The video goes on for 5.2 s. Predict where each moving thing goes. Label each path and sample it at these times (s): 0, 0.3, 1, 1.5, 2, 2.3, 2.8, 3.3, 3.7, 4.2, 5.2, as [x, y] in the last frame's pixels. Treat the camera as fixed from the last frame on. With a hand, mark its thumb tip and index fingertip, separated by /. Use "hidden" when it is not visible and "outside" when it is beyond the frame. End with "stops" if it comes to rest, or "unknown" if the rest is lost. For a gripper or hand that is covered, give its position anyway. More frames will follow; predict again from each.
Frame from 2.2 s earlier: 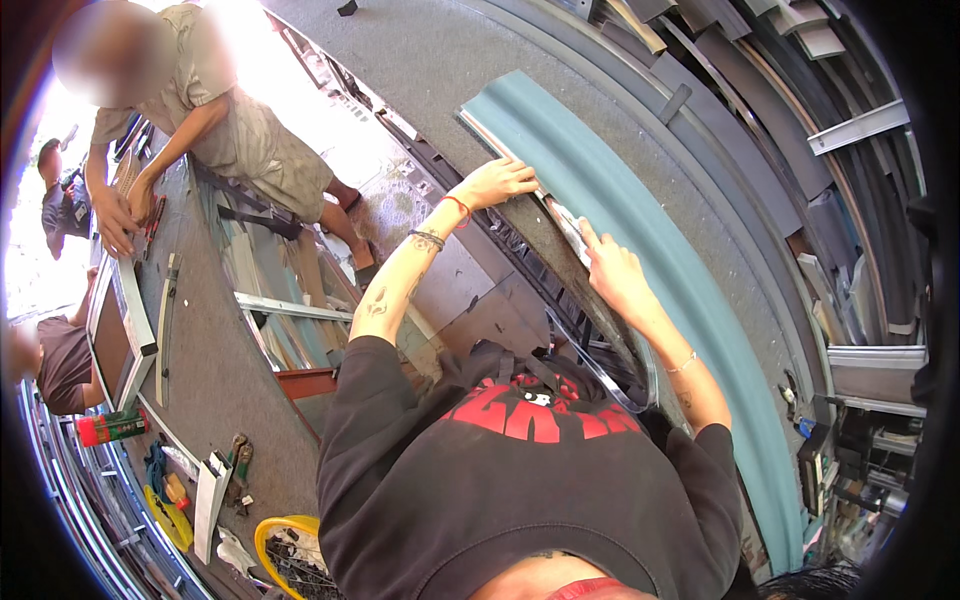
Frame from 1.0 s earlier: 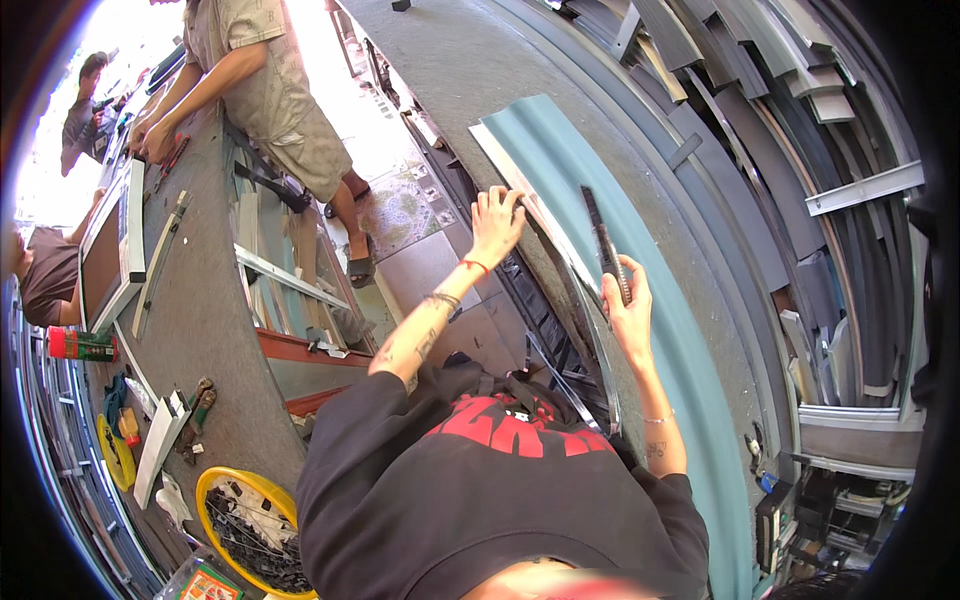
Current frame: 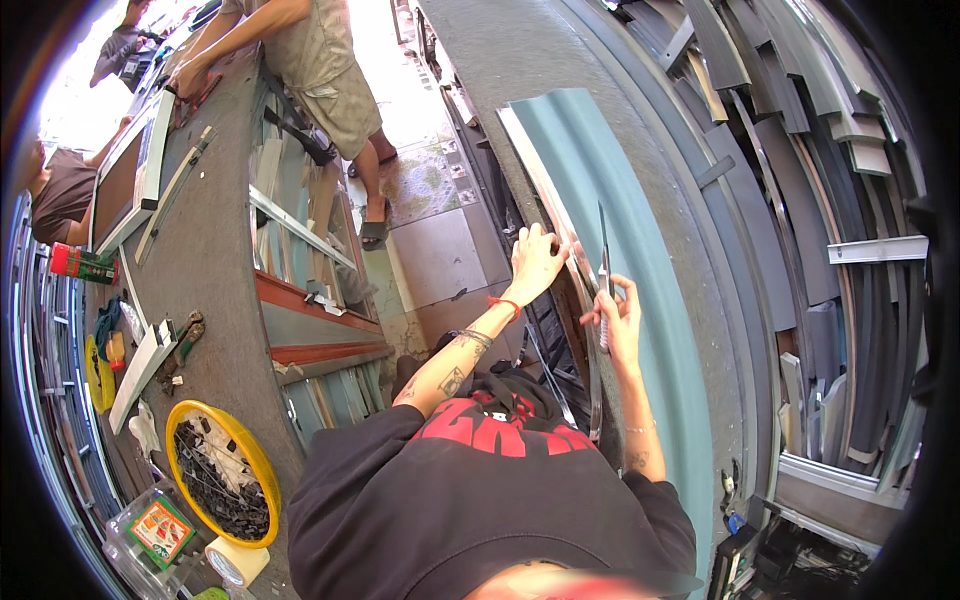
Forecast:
utility knife: [605, 280] [597, 326] [592, 327] [585, 311] [566, 268] [582, 290] [571, 298] [559, 277] [563, 273] [586, 277] [554, 219]
long thin silvery strip: [581, 277] [563, 294] [559, 297] [557, 298] [553, 279] [554, 263] [542, 275] [536, 270] [542, 253] [552, 209] [547, 218]
left hand: [567, 250]/[551, 250] [546, 254]/[538, 264] [541, 259]/[531, 269] [541, 258]/[535, 269] [544, 258]/[538, 270] [542, 230]/[534, 237] [526, 239]/[521, 252] [521, 238]/[527, 247] [532, 233]/[529, 246] [552, 194]/[535, 196] [514, 177]/[530, 165]
right hand: [601, 291]/[606, 277] [594, 320]/[588, 303] [589, 324]/[574, 313] [574, 297]/[561, 285] [554, 252]/[543, 234] [572, 278]/[562, 259] [564, 294]/[556, 279] [545, 263]/[540, 253] [555, 264]/[547, 257] [573, 263]/[575, 249] [551, 242]/[562, 208]

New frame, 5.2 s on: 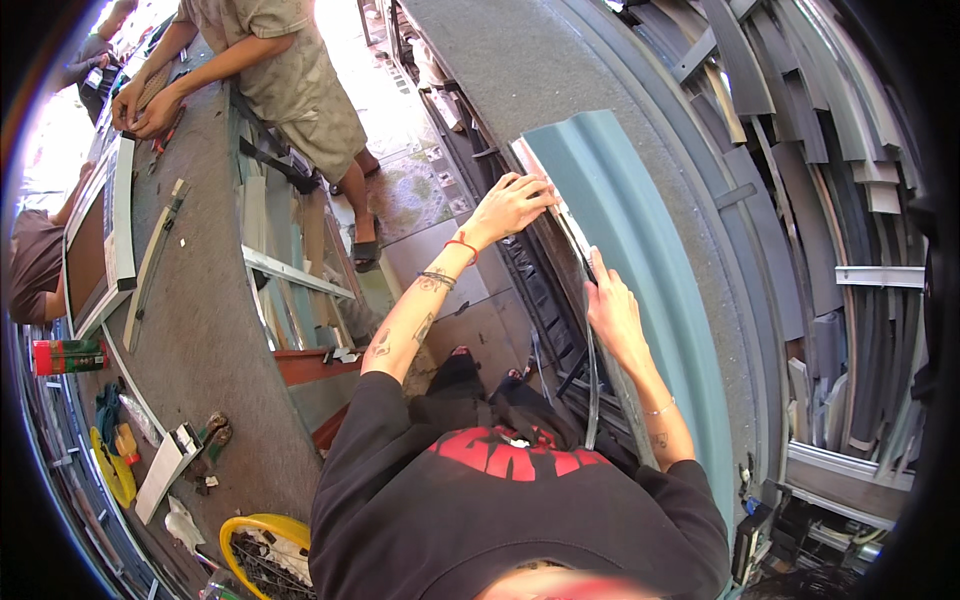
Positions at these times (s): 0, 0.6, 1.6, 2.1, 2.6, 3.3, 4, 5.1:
utility knife: [591, 262] [588, 263] [613, 270] [592, 288] [607, 292] [590, 274] [584, 227] [577, 244]
long thin silvery strip: [578, 255] [582, 260] [570, 261] [559, 265] [559, 270] [557, 262] [559, 246] [561, 252]
left hand: [539, 211]/[557, 199] [537, 205]/[550, 202] [562, 230]/[543, 232] [550, 248]/[555, 258] [552, 250]/[549, 265] [552, 247]/[550, 264] [524, 185]/[534, 173] [514, 183]/[537, 173]
right hand: [589, 287]/[598, 250] [599, 301]/[598, 251] [604, 276]/[609, 257] [588, 293]/[579, 267] [603, 294]/[588, 284] [583, 275]/[571, 256] [582, 255]/[593, 228] [595, 285]/[595, 244]

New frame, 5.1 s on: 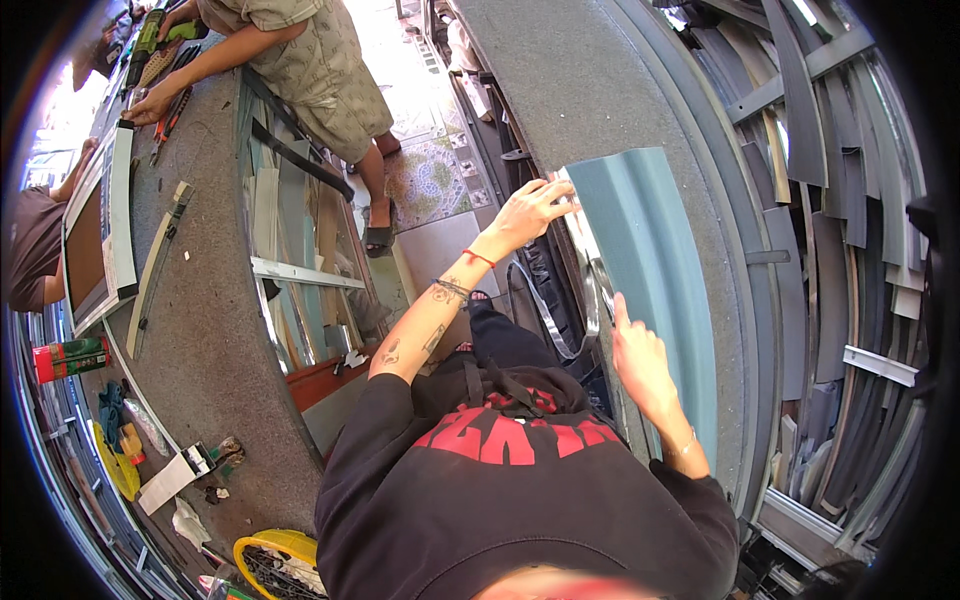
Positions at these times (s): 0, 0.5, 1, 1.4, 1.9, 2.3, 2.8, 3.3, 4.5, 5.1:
utility knife: [607, 292] [626, 307] [613, 325] [615, 320] [602, 298] [621, 315] [600, 246] [587, 245] [591, 289] [595, 285]
long thin silvery strip: [588, 292] [587, 285] [575, 280] [574, 277] [568, 269] [570, 261] [570, 263] [569, 265] [559, 234] [549, 229]
left hand: [549, 212]/[576, 205] [562, 213]/[544, 223] [562, 241]/[558, 247] [562, 243]/[560, 251] [558, 244]/[556, 256] [555, 236]/[551, 239] [539, 191]/[561, 183] [546, 192]/[559, 188] [551, 207]/[546, 217] [546, 216]/[546, 224]
right hand: [618, 337]/[625, 295] [613, 332]/[632, 300] [605, 321]/[600, 303] [605, 312]/[595, 292] [591, 292]/[579, 278] [621, 313]/[614, 290] [604, 278]/[616, 227] [589, 277]/[599, 230] [579, 275]/[568, 258] [582, 272]/[577, 251]

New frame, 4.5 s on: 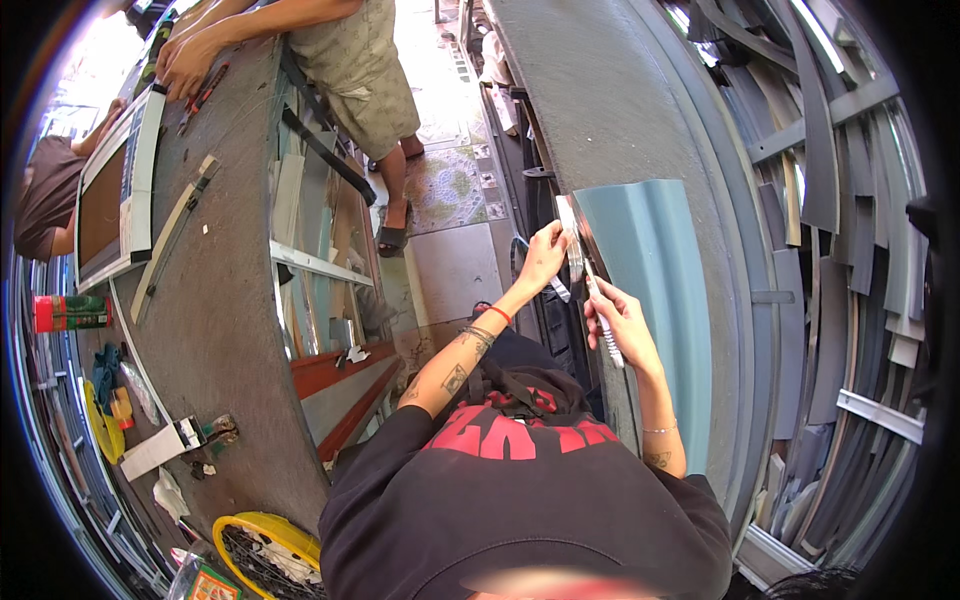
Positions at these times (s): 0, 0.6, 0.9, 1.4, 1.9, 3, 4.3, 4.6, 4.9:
utility knife: [600, 312] [603, 308] [603, 298] [600, 289] [604, 283] [604, 277] [601, 176] [698, 198] [721, 276]
long thin silvery strip: [573, 255] [565, 249] [569, 247] [562, 235] [565, 233] [566, 228] [559, 232] [502, 280] [485, 267]
left hand: [569, 228]/[562, 237] [563, 236]/[562, 244] [566, 233]/[560, 249] [562, 229]/[556, 246] [567, 229]/[564, 244] [575, 229]/[579, 230] [576, 230]/[579, 251] [472, 219]/[475, 245] [444, 198]/[451, 219]
right hand: [590, 296]/[580, 279] [593, 294]/[590, 273] [592, 283]/[590, 263] [588, 274]/[579, 256] [591, 264]/[577, 249] [594, 258]/[578, 249] [591, 146]/[584, 124] [694, 214]/[703, 191] [719, 292]/[731, 274]

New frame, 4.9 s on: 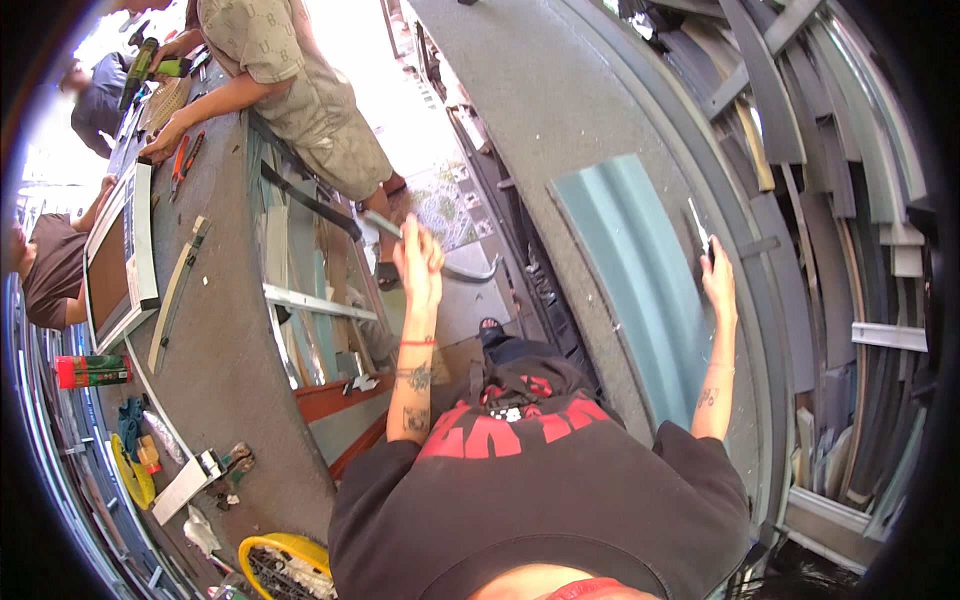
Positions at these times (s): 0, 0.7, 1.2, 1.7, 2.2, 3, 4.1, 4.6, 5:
utility knife: [703, 240] [706, 262] stops
long thin silvery strip: [458, 274] [546, 355] [653, 539] outside outside outside [545, 476] [441, 307] [392, 95]
left hand: [408, 218]/[418, 237] [465, 271]/[505, 294] [632, 522]/[664, 501] outside outside outside [527, 565]/[542, 541] [457, 379]/[451, 359] [420, 108]/[438, 113]
right hand: [705, 256]/[714, 236] [565, 401]/[578, 374] [657, 568]/[674, 562] outside outside outside [585, 500]/[592, 489] [478, 347]/[479, 328] [433, 167]/[431, 141]

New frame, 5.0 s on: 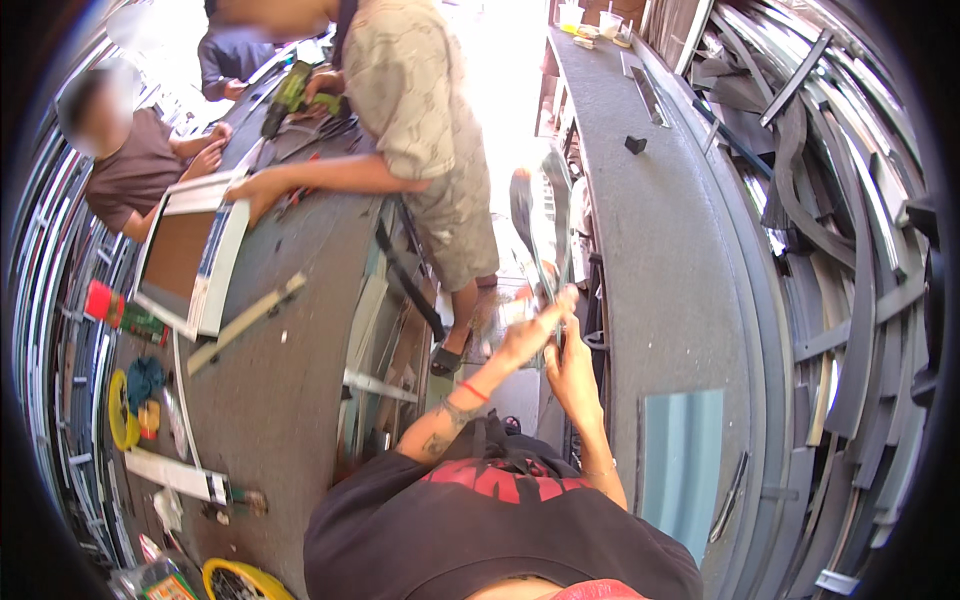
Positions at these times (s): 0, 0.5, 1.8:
long thin silvery strip: [543, 255] [626, 94] [531, 75]
left hand: [567, 293]/[578, 297] [635, 57]/[644, 68] [533, 70]/[534, 79]
right hand: [550, 347]/[558, 318] [690, 294]/[692, 291] [585, 61]/[586, 53]

